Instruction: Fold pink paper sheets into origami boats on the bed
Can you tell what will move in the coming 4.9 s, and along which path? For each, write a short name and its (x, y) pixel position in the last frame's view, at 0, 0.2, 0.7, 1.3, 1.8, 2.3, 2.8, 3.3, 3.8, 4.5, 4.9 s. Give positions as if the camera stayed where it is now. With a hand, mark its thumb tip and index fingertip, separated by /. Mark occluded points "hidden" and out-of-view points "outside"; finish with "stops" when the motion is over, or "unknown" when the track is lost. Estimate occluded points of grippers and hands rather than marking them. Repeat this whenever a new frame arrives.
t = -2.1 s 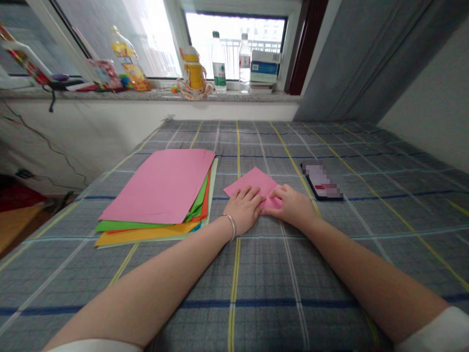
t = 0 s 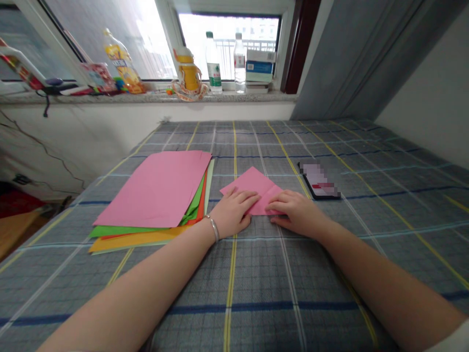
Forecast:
left hand: (250, 215)/(262, 200) (258, 214)/(261, 211) (264, 211)/(259, 213) (260, 205)/(257, 207) (252, 199)/(251, 203) (251, 205)/(255, 207) (260, 207)/(255, 211) (258, 207)/(252, 210) (250, 204)/(245, 204) (251, 215)/(248, 211) (253, 210)/(260, 201)
right hand: (273, 219)/(268, 213) (270, 214)/(269, 214) (270, 209)/(270, 213) (281, 204)/(281, 209) (294, 200)/(292, 202) (274, 205)/(276, 205) (270, 209)/(272, 213) (280, 207)/(282, 210) (288, 201)/(288, 205) (284, 205)/(285, 208) (278, 209)/(277, 212)

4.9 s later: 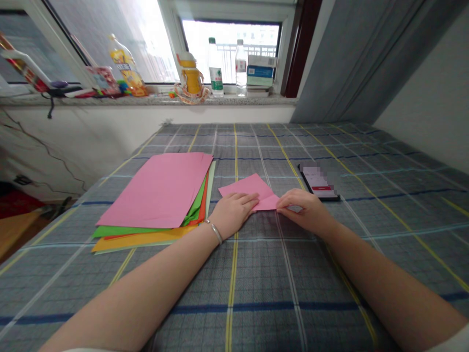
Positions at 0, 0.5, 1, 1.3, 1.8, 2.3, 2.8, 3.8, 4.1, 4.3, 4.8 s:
folded pink paper sheet: (256, 192) (255, 193) (262, 178) (262, 178) (262, 187) (266, 201) (267, 205) stops
left hand: (254, 211)/(260, 202) (247, 209)/(253, 202) (248, 191)/(254, 187) (253, 189)/(261, 189) (251, 192)/(252, 191) (241, 194)/(216, 171) (255, 207)/(258, 192) (263, 204)/(263, 189) (265, 223)/(265, 196) (263, 227)/(264, 199) (262, 222)/(267, 201)
right hand: (279, 210)/(278, 213) (287, 203)/(288, 205) (287, 192)/(289, 177) (278, 197)/(280, 183) (280, 197)/(278, 192) (286, 210)/(283, 199) (286, 215)/(283, 189) (294, 208)/(280, 199) (298, 215)/(282, 204) (295, 218)/(282, 205) (290, 216)/(285, 219)

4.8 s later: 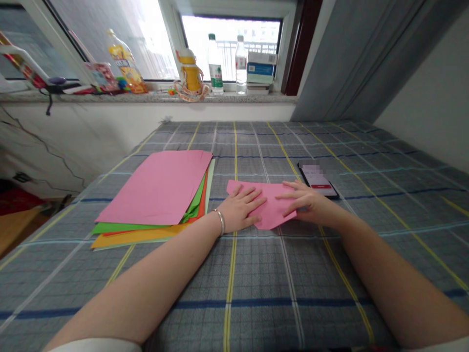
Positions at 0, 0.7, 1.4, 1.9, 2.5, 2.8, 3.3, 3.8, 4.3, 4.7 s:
left hand: (261, 219)/(266, 199) (258, 230)/(259, 192) (260, 215)/(256, 192) (262, 222)/(257, 193) (262, 223)/(257, 194) (261, 225)/(257, 193) (261, 228)/(257, 193) (261, 227)/(257, 194) (262, 222)/(261, 196) (263, 220)/(264, 199)
right hand: (289, 214)/(284, 217) (271, 198)/(275, 201) stops

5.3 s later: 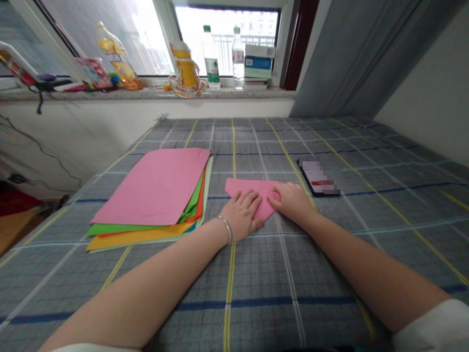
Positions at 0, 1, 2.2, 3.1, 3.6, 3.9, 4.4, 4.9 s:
left hand: (264, 219)/(261, 199) (265, 221)/(263, 197) (265, 222)/(264, 197) (265, 227)/(255, 187) (263, 233)/(263, 209) (261, 224)/(261, 218) (264, 210)/(258, 207) (263, 207)/(261, 206)
right hand: (270, 197)/(274, 194) (265, 215)/(270, 187) (289, 197)/(292, 176) (289, 195)/(283, 179) (275, 215)/(262, 200) (272, 216)/(265, 210) (270, 205)/(267, 206) (271, 205)/(266, 206)

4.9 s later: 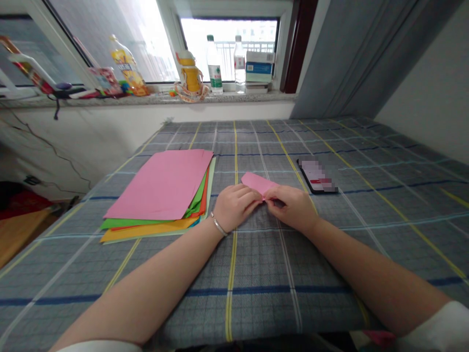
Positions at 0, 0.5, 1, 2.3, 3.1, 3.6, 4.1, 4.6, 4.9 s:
folded pink paper sheet: (262, 187) (263, 185) (261, 183) (264, 177) (263, 185) (263, 187) (268, 185) (278, 186) (278, 186)
left hand: (263, 202)/(261, 201) (264, 200)/(262, 202) (254, 190)/(253, 194) (254, 190)/(253, 192) (253, 199)/(252, 199) (248, 201)/(246, 200) (256, 200)/(249, 202) (260, 205)/(260, 204) (260, 206)/(257, 207)
right hand: (271, 200)/(265, 202) (272, 201)/(269, 203) (280, 194)/(277, 194) (276, 190)/(276, 184) (270, 199)/(270, 202) (273, 197)/(272, 201) (266, 199)/(264, 196) (265, 202)/(263, 202) (266, 203)/(262, 202)

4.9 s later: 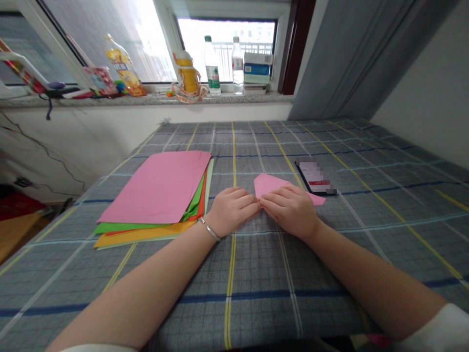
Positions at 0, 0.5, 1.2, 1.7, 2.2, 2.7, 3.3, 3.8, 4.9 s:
folded pink paper sheet: (276, 189) (260, 199) (261, 196) (261, 205) stops
left hand: (259, 209)/(255, 209) (255, 200)/(258, 192) (240, 186)/(242, 179) (242, 195)/(245, 191) (250, 205)/(259, 198) (254, 225)/(260, 199) (256, 223)/(261, 202) (253, 208)/(252, 206) (250, 202)/(246, 201)
right hand: (264, 206)/(261, 205) (268, 207)/(261, 204) (281, 186)/(278, 187) (281, 195)/(278, 194) (271, 205)/(263, 202) (270, 224)/(262, 208) (273, 216)/(269, 217) (271, 205)/(270, 205) (268, 197)/(270, 198)

